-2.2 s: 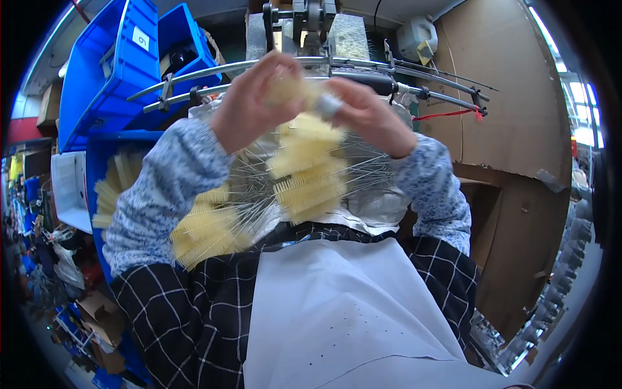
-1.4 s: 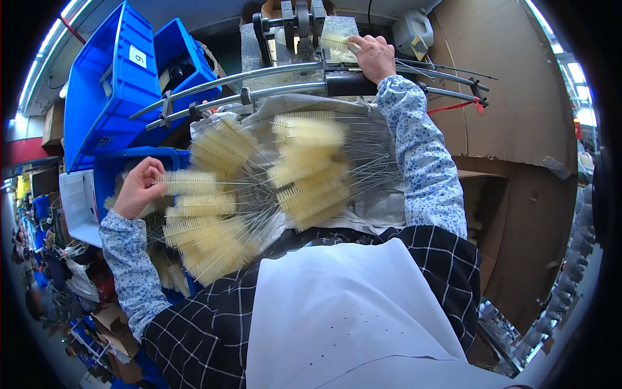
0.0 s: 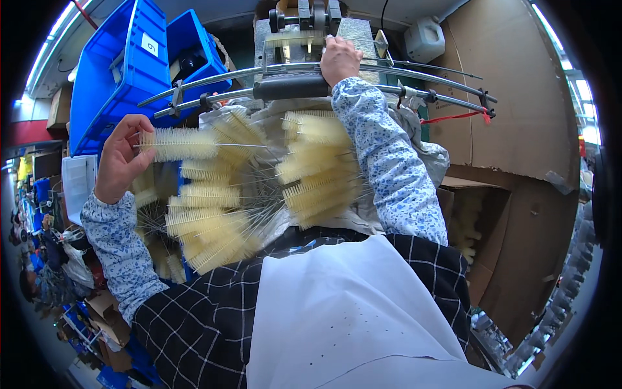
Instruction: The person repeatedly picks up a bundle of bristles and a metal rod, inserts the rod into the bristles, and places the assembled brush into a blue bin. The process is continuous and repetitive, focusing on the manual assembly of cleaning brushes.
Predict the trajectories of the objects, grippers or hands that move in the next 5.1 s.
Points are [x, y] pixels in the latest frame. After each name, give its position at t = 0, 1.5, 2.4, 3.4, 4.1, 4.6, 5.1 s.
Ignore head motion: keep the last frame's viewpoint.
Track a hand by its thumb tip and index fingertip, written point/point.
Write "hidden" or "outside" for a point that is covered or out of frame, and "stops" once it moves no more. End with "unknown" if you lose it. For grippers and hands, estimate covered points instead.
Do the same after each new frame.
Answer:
yellow bottle brush: [182, 145] [345, 52] [348, 43] [307, 40] [368, 40] [357, 79] hidden
yellow bottle brush: [210, 196] [210, 196] [209, 176] [158, 163] [169, 145] [308, 105] [353, 49]
sliding carriage with black grip: [290, 87] [360, 86] [360, 86] [307, 87] [372, 88] [363, 87] [363, 87]
left hand: [150, 155]/[149, 128] [236, 146]/[237, 104] [183, 180]/[183, 165] [120, 183]/[115, 167] [109, 173]/[112, 148] [272, 97]/[281, 81] [197, 193]/[191, 174]
right hand: [331, 50]/[330, 44] [360, 67]/[353, 55] [360, 46]/[352, 34] [340, 53]/[342, 44] [398, 48]/[397, 40] [409, 86]/[398, 74] [373, 57]/[368, 47]

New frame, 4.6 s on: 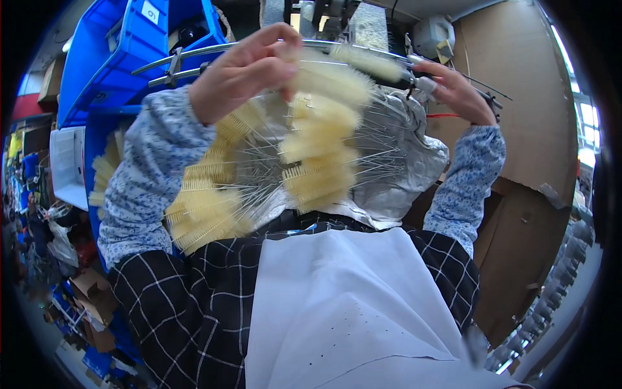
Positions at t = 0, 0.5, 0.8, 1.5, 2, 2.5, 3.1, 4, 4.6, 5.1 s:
yellow bottle brush: [328, 82] [367, 33] [363, 28] [360, 22] [368, 25] [312, 16] [375, 27] hidden hidden hidden
yellow bottle brush: hidden [186, 186] [193, 178] [202, 136] [169, 126] [173, 124] [162, 113] [300, 89] [369, 31] [367, 29]
sliding carriage with black grip: [389, 78] [389, 78] [389, 78] [389, 78] [375, 72] [307, 63] [378, 74] stops
fanned bunch of yellow brushes: [206, 216] [206, 216] [206, 216] [206, 216] [206, 216] [206, 216] [206, 216] [206, 216] [196, 215] [195, 211]
left hand: [287, 68]/[298, 53] [187, 169]/[182, 148] [185, 183]/[185, 162] [179, 146]/[183, 123] [128, 144]/[132, 117] [132, 143]/[137, 115] [109, 135]/[108, 103] [221, 187]/[210, 136] [211, 264]/[208, 249] [208, 242]/[208, 228]
right hand: [422, 78]/[411, 64] [386, 44]/[381, 34] [381, 38]/[375, 29] [379, 32]/[370, 18] [397, 43]/[400, 32] [345, 32]/[348, 26] [407, 41]/[405, 35] [336, 97]/[323, 83] [384, 38]/[378, 28] [377, 36]/[380, 32]

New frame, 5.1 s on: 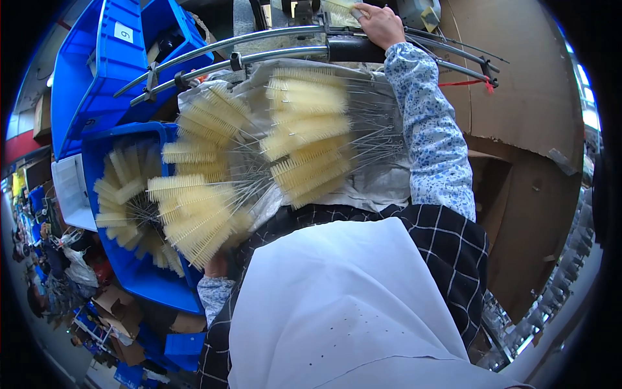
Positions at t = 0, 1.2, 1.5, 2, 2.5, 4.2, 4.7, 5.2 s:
yellow bottle brush: [341, 8] [337, 2] [353, 4] [330, 2] [282, 5] hidden hidden hidden
yellow bottle brush: hidden [212, 171] [213, 168] [205, 163] [212, 173] [343, 6] [340, 7] [353, 3]
sliding carriage with black grip: [355, 49] [355, 49] [355, 49] [333, 50] [281, 55] [357, 50] stops
fanned bunch of yellow brushes: [197, 216] [199, 127] stops
left hand: [214, 244]/[214, 231] [191, 181]/[177, 174] [185, 186]/[168, 181] [191, 183]/[172, 161] [202, 205]/[202, 193] unknown
right hand: [353, 13]/[356, 8] [360, 8]/[351, 2] [382, 17]/[390, 3] [363, 17]/[364, 5] [321, 16]/[322, 6] [363, 16]/[357, 6] [358, 16]/[354, 6] [373, 13]/outside

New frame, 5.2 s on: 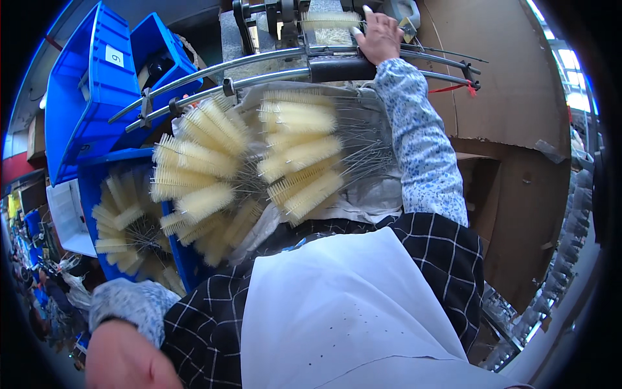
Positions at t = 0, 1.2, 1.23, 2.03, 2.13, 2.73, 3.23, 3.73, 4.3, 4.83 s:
yellow bottle brush: [331, 20] [306, 22] [310, 22] hidden hidden hidden hidden hidden hidden hidden
yellow bottle brush: [205, 201] [163, 235] [152, 238] [319, 182] [311, 186] [321, 26] [315, 27] [316, 26] [326, 21] [295, 23]
yellow bottle brush: hidden hidden hidden hidden hidden [246, 216] [250, 220] [199, 225] [134, 228] [119, 242]
sliding carriage with black grip: [342, 69] [312, 70] [318, 71] [338, 70] [338, 70] [338, 70] [338, 70] [338, 70] [338, 70] [301, 71]
left hand: [155, 346]/[107, 353] [151, 272]/[142, 263] [134, 281]/[121, 272] [269, 227]/[260, 219] [286, 219]/[283, 204] [247, 251]/[244, 224] [245, 247]/[247, 221] [194, 249]/[182, 227] [106, 265]/[84, 238] [87, 289]/[67, 262]
right hand: [351, 29]/[358, 9] [342, 34]/[340, 25] [350, 35]/[348, 24] [373, 146]/[345, 120] [334, 177]/[309, 155] [341, 33]/[334, 22] [333, 32]/[328, 22] [331, 30]/[327, 22] [358, 30]/[364, 16] [329, 32]/[330, 24]

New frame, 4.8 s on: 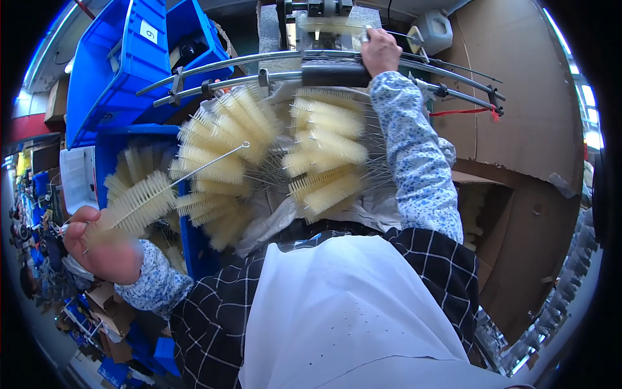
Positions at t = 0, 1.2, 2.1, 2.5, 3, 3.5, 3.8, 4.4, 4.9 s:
yellow bottle brush: [333, 26] [376, 38] hidden hidden hidden hidden hidden hidden hidden
yellow bottle brush: [134, 209] [290, 158] [399, 32] [365, 36] [361, 33] [359, 33] [361, 35] [363, 32] [368, 30]
yellow bottle brush: hidden hidden hidden hidden hidden hidden hidden [214, 169] [221, 184]
sliding carriage with black grip: [335, 74] [374, 78] stops
stack of yellow brushes: [326, 154] [326, 154] [323, 190] [319, 191] [323, 154] [321, 161] [327, 162] stops
left hand: [93, 250]/[76, 220] [220, 180]/[207, 150] [396, 138]/[410, 131] [369, 136]/[365, 126] [353, 201]/[356, 160] [336, 207]/[347, 163] [276, 203]/[275, 155] [206, 177]/[189, 153] [201, 188]/[193, 174]
right hand: [365, 39]/[367, 32] [428, 53]/[422, 46] [408, 48]/[408, 36] [392, 49]/[384, 37] [380, 43]/[374, 33] [376, 42]/[372, 33] [376, 43]/[371, 32] [382, 39]/[371, 29] [397, 44]/[404, 29]

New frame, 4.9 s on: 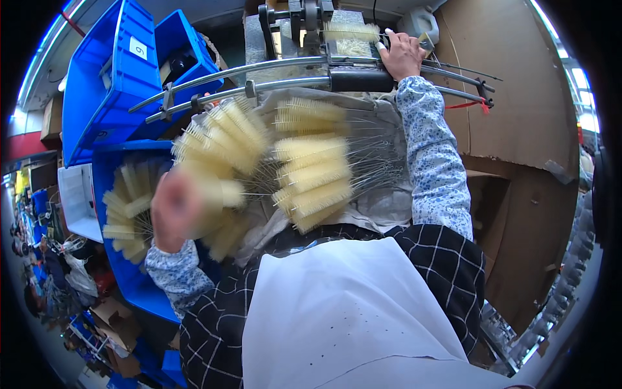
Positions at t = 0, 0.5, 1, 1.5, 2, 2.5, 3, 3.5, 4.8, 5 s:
yellow bottle brush: [352, 33] [334, 29] [301, 29] [358, 31] hidden hidden hidden hidden hidden hidden
yellow bottle brush: [214, 193] [144, 202] [170, 170] [172, 154] [299, 116] [356, 41] [344, 35] [344, 33] [296, 30] [302, 30]
yellow bottle brush: hidden hidden hidden hidden hidden [227, 154] [218, 167] [184, 174] [151, 168] [146, 166]
sliding carriage with black grip: [362, 80] [340, 76] [302, 80] [366, 79] [362, 81] [362, 81] [362, 81] [362, 81] [301, 81] [307, 80]
left hand: [194, 198]/[186, 184] [107, 229]/[90, 215] [118, 197]/[99, 177] [117, 180]/[109, 156] [245, 114]/[246, 98] [229, 148]/[215, 127] [202, 167]/[200, 148] [164, 185]/[151, 166] [117, 194]/[95, 176] [116, 196]/[94, 178]
right hand: [382, 45]/[387, 29] [364, 42]/[366, 32] [337, 43]/[337, 34] [397, 35]/[398, 28] [402, 91]/[390, 78] [376, 50]/[369, 38] [365, 44]/[357, 34] [366, 40]/[355, 31] [332, 42]/[334, 33] [339, 44]/[339, 35]

